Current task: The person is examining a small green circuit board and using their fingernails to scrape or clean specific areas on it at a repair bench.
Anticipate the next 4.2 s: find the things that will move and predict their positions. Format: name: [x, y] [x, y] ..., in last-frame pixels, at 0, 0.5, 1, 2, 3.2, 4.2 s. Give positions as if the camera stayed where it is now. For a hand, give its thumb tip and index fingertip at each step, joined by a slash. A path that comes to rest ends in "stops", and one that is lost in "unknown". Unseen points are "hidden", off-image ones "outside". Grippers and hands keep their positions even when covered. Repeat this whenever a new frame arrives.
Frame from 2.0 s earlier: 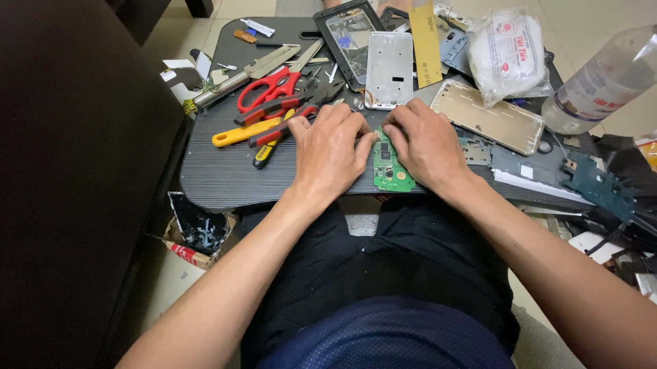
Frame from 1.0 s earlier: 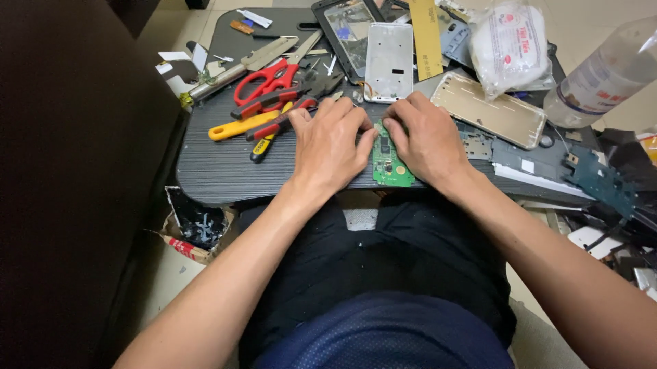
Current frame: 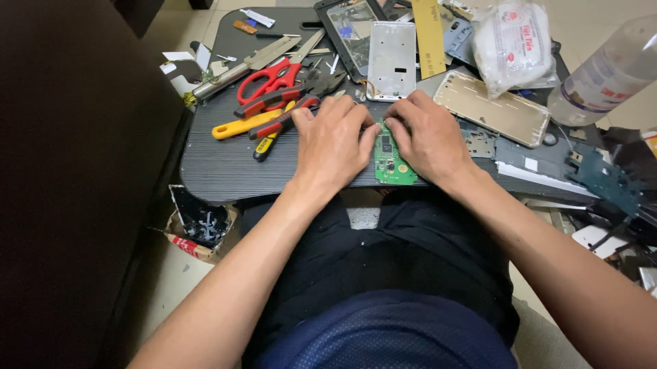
small green circuit board: [392, 158] [393, 158] [392, 156] [382, 150] [379, 156] [378, 156]
left hand: [374, 129]/[367, 129] [372, 125]/[364, 125] [374, 121]/[366, 120] [372, 118]/[363, 114] [375, 124]/[367, 128] [375, 124]/[368, 126]
right hand: [388, 124]/[392, 118] [390, 125]/[393, 119] [390, 119]/[394, 116] [395, 139]/[413, 127] [388, 150]/[400, 133] [386, 151]/[396, 132]

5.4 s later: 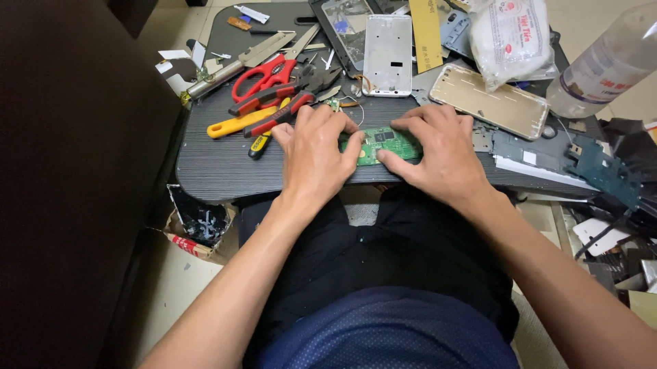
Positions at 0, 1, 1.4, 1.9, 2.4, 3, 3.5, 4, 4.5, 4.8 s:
small green circuit board: [381, 145] [388, 136] [390, 136] [390, 136] [394, 134] [392, 136] stops
left hand: [358, 134]/[353, 134] [336, 115]/[326, 104] [333, 102]/[332, 99] [344, 94]/[340, 89] [330, 102]/[328, 102] [370, 141]/[373, 133] [371, 143]/[372, 135] [369, 140]/[368, 135] stops
right hand: [383, 154]/[394, 127] [379, 153]/[396, 127] [391, 137]/[409, 121] [394, 134]/[408, 126] [414, 122]/[413, 117] [387, 142]/[384, 130] [382, 145]/[400, 138] [376, 152]/[400, 128] [387, 139]/[385, 133] [389, 137]/[383, 133]

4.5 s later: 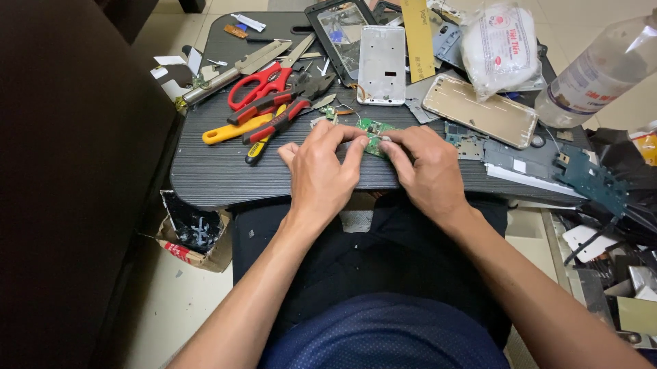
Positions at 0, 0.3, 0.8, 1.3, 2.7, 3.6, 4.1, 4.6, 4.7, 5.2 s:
clear plastic bottle with label: [593, 74] [593, 74] [593, 74] [593, 74] [593, 74] [593, 74] [593, 74] [606, 56] [597, 46] [453, 113]
left hand: [364, 141]/[364, 136] [363, 139]/[364, 133] [361, 135]/[360, 129] [363, 136]/[362, 128] [360, 140]/[361, 133] [361, 142]/[363, 135] [357, 135]/[356, 136] [357, 135]/[356, 135] [354, 132]/[352, 132] [349, 124]/[346, 126]
right hand: [383, 143]/[381, 136] [386, 140]/[380, 137] [389, 135]/[382, 141] [396, 130]/[385, 142] [382, 141]/[380, 147] [386, 139]/[383, 148] [522, 90]/[561, 78] [572, 67]/[644, 51] [555, 67]/[641, 28] [461, 139]/[477, 83]

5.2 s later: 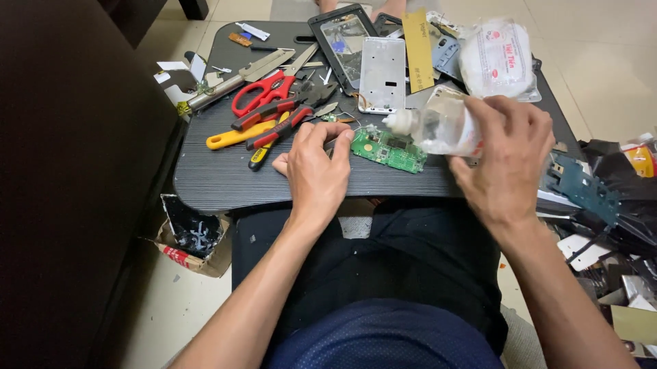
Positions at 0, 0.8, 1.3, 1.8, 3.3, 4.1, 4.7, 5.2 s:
clear plastic bottle with label: [452, 126] [443, 128] [465, 115] [609, 89] [588, 90] stops
left hand: [351, 133]/[348, 135] [352, 137]/[349, 139] [351, 136]/[347, 139] [351, 138]/[347, 140] [355, 141]/[354, 135] [358, 146]/[357, 142] stops
right hand: [458, 151]/[474, 97] [460, 153]/[459, 100] [464, 146]/[495, 89] [583, 92]/[650, 85] [384, 142]/[385, 139] [374, 151]/[379, 142] [379, 154]/[379, 144] [385, 149]/[392, 119]

